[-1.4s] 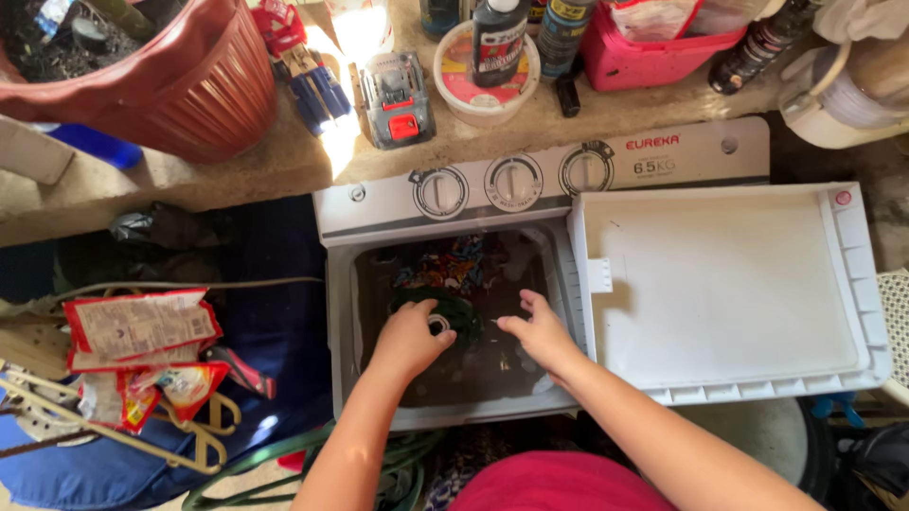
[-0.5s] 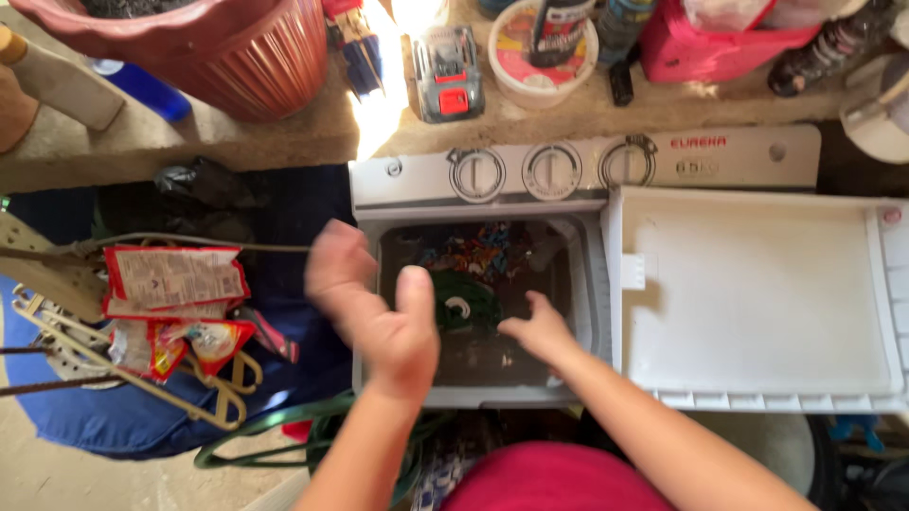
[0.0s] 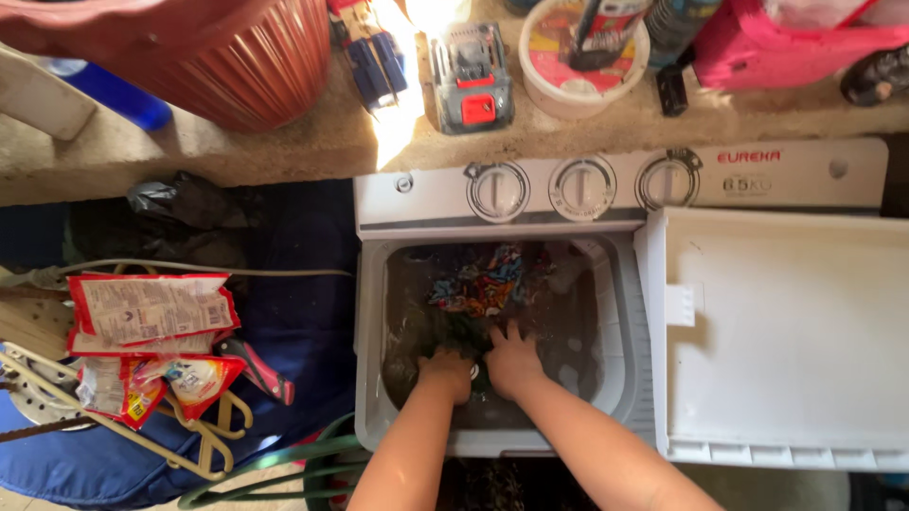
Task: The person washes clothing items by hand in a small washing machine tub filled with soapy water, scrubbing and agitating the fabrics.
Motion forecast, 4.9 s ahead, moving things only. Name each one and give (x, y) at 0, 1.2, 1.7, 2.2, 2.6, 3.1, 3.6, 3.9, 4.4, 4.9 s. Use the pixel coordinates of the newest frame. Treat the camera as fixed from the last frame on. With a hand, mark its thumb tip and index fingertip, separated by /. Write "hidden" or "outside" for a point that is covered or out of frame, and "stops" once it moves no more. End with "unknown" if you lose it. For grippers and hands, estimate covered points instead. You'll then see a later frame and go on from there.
multicolored patterned garment: (483, 281) (563, 305) (520, 327) (560, 391) (567, 321) (483, 304) (555, 298) (727, 286) (516, 332) (522, 382)
green garment: (462, 348) (418, 357) stops
white washing machine lid: (795, 338) (795, 338) (825, 334) (837, 312) stops
left hand: (457, 387)/(468, 363) (509, 307)/(509, 280) (514, 349)/(500, 339) (579, 379)/(579, 360) (518, 325)/(508, 278) (452, 345)/(457, 325) (469, 298)/(440, 279) unknown
right hand: (499, 370)/(493, 363) (651, 362)/(644, 334) (798, 452)/(782, 434) (678, 423)/(682, 367) (638, 305)/(624, 283) (542, 343)/(534, 323) (647, 322)/(622, 289) unknown

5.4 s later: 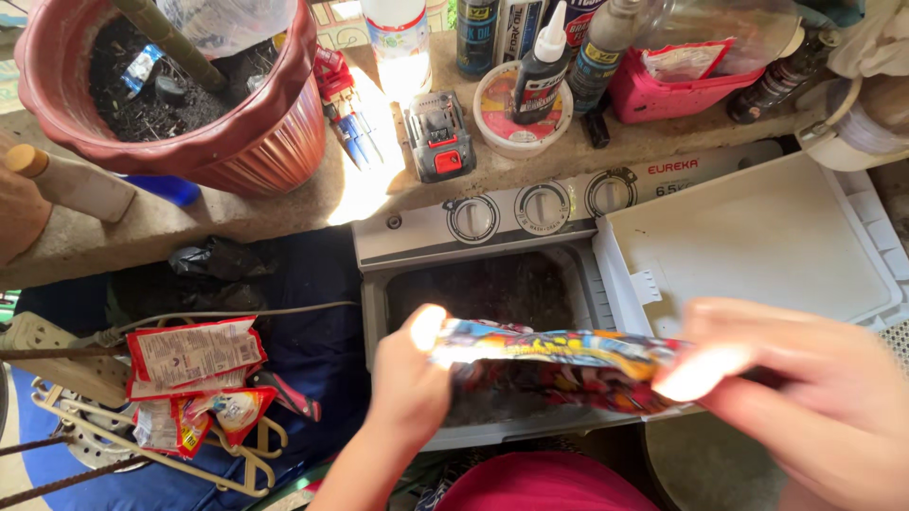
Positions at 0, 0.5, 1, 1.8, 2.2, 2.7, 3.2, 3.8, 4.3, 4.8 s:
multicolored patterned garment: (561, 366) (510, 338) (521, 325) (517, 313) (506, 327) (555, 354) (524, 330) (535, 361) outside (805, 497)
green garment: (414, 365) (414, 365) (414, 365) (414, 365) (414, 365) (414, 365) (414, 365) (422, 376) (425, 382) (419, 375)
left hand: (441, 361)/(455, 346) (506, 355)/(508, 320) (517, 362)/(490, 287) (469, 287)/(480, 269) (441, 352)/(496, 311) (495, 358)/(509, 317) (470, 262)/(474, 283) (523, 309)/(516, 316) (447, 361)/(445, 362) (439, 391)/(430, 390)
right hand: (715, 400)/(690, 390) (515, 352)/(509, 339) (551, 328)/(533, 309) (563, 304)/(524, 299) (543, 299)/(502, 297) (577, 301)/(515, 299) (498, 381)/(511, 367) (477, 433)/(479, 428) (831, 510)/outside outside

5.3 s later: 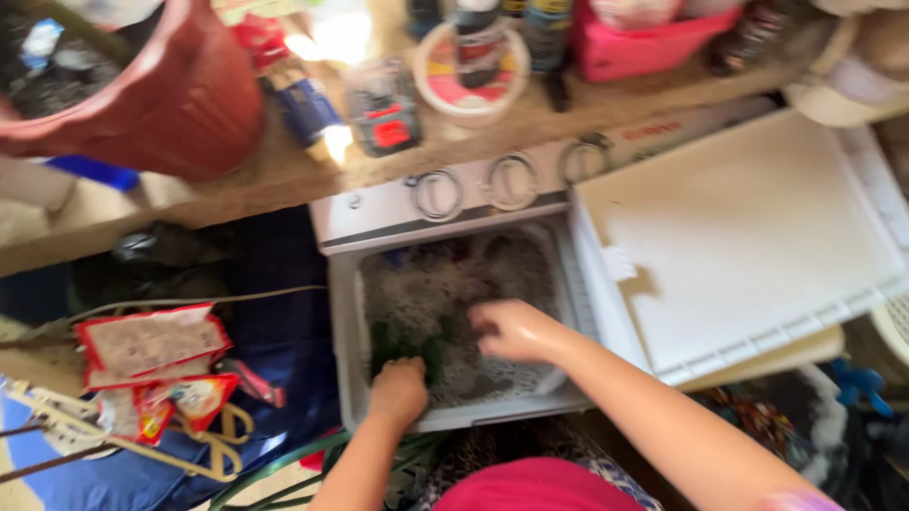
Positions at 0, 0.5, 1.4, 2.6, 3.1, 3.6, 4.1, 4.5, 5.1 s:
green garment: (405, 352) (416, 335) hidden (409, 364) (409, 364) (409, 364) (409, 364) (409, 364) (430, 332)
maroon garment: (457, 251) (457, 251) (591, 206) (471, 299) (499, 318) (436, 295) (516, 333) (570, 360) (704, 420)
left hand: (415, 376)/(417, 374) (426, 381)/(422, 330) (469, 265)/(477, 244) (485, 309)/(470, 258) (500, 312)/(489, 287) (426, 247)/(437, 242) (494, 275)/(489, 278) (476, 335)/(486, 302) (426, 349)/(418, 348)
right hand: (484, 346)/(471, 316) (485, 345)/(488, 326) (589, 247)/(596, 61) (470, 348)/(454, 317) (533, 272)/(485, 289) (458, 294)/(460, 304) (423, 353)/(422, 347) (602, 364)/(605, 372) (797, 421)/(838, 411)

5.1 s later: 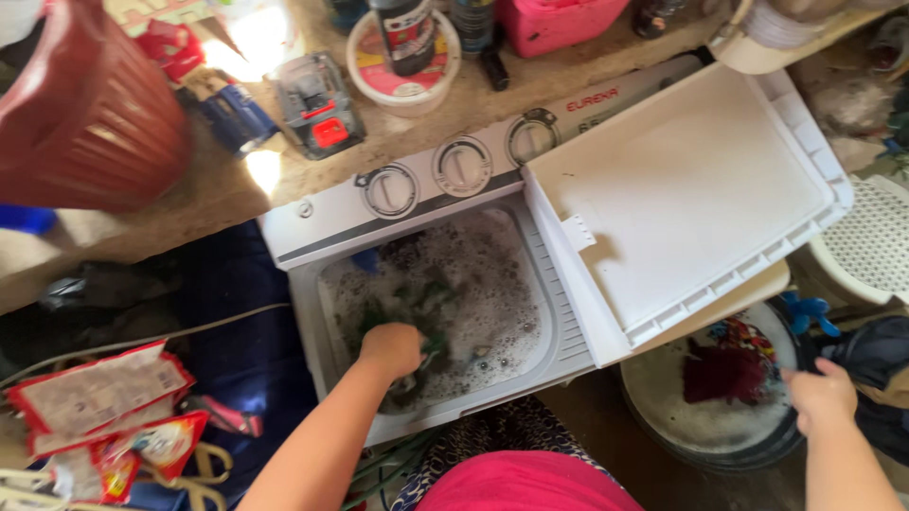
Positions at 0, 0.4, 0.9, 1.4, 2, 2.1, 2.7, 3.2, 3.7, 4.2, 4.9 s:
green garment: (412, 334) (388, 318) (309, 332) (431, 286) (433, 283) (435, 285) (413, 293) (419, 268) (422, 309) (420, 315) (430, 335)
left hand: (414, 356)/(405, 357) (417, 312)/(405, 313) (415, 329)/(388, 258) (444, 330)/(447, 316) (462, 355)/(415, 273) (484, 358)/(425, 275) (383, 270)/(405, 269) (319, 276)/(349, 255) (379, 295)/(398, 272) (359, 274)/(374, 283) (451, 297)/(448, 291)
right hand: (774, 362)/(808, 345) (502, 335)/(489, 280) (437, 301)/(413, 239) (466, 312)/(459, 294) (452, 277)/(437, 271) (445, 278)/(428, 268) (500, 343)/(514, 259) (526, 242)/(494, 234) (524, 294)/(479, 281) (467, 290)/(470, 287) (419, 392)/(422, 370)

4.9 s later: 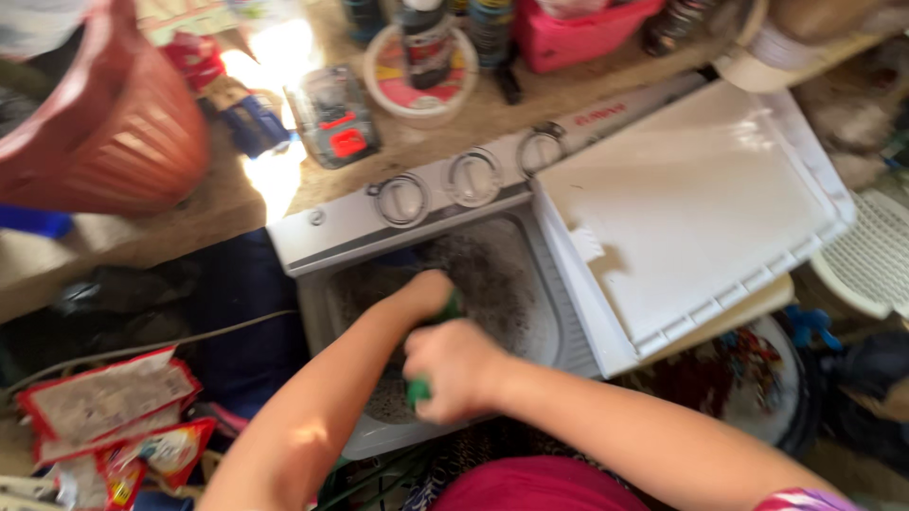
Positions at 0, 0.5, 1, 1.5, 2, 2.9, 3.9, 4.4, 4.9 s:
green garment: (433, 348) (824, 418) (707, 351) stops
black garment: hidden hidden hidden (412, 274) (455, 329) (450, 307) (466, 283) (441, 312) (438, 315)
left hand: (453, 310)/(450, 304) (448, 336)/(440, 326) (419, 323)/(406, 293) (426, 315)/(427, 313) (418, 414)/(412, 393) (397, 317)/(399, 294) (410, 295)/(389, 273) (396, 296)/(388, 269) (374, 289)/(412, 265)
right hand: (425, 404)/(428, 382) outside/(903, 405) (792, 362)/(786, 361) (465, 335)/(464, 315) (481, 351)/(462, 336) (484, 294)/(483, 271) (547, 261)/(535, 259) (470, 279)/(443, 294) (481, 285)/(439, 304)

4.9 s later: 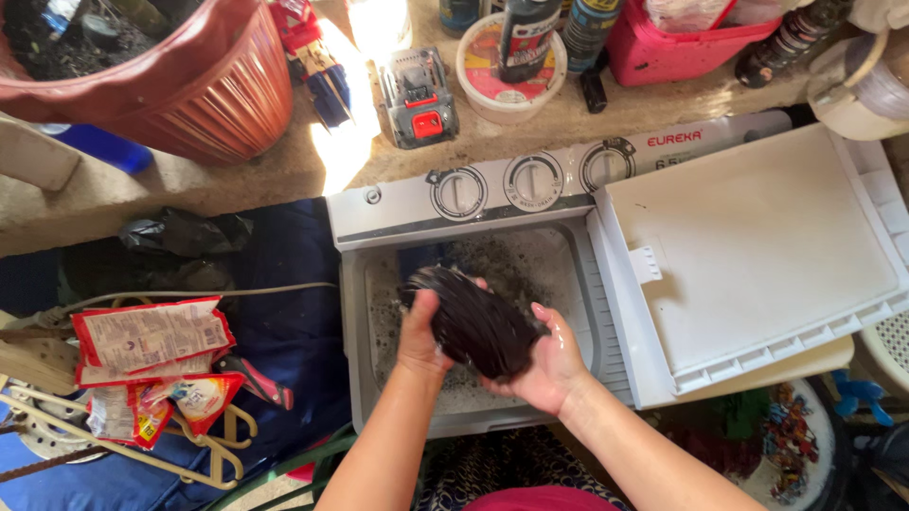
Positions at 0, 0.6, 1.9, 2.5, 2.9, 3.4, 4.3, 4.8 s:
black garment: (476, 321) (488, 319) (781, 458) hidden hidden hidden hidden hidden
dark garment with gray lining: hidden hidden (461, 323) (488, 358) (445, 314) (458, 305) (468, 326) (456, 329)
left hand: (428, 288)/(465, 269) (453, 265)/(467, 280) (476, 370)/(471, 359) (511, 326)/(491, 345) (409, 268)/(426, 276) (430, 342)/(444, 316) (454, 340)/(451, 310) (416, 323)/(422, 309)
right hand: (532, 303)/(484, 313) (488, 333)/(504, 328) (817, 470)/(824, 471) (484, 383)/(474, 336) (457, 322)/(451, 298) (494, 322)/(477, 298) (485, 325)/(489, 305) (470, 320)/(466, 290)

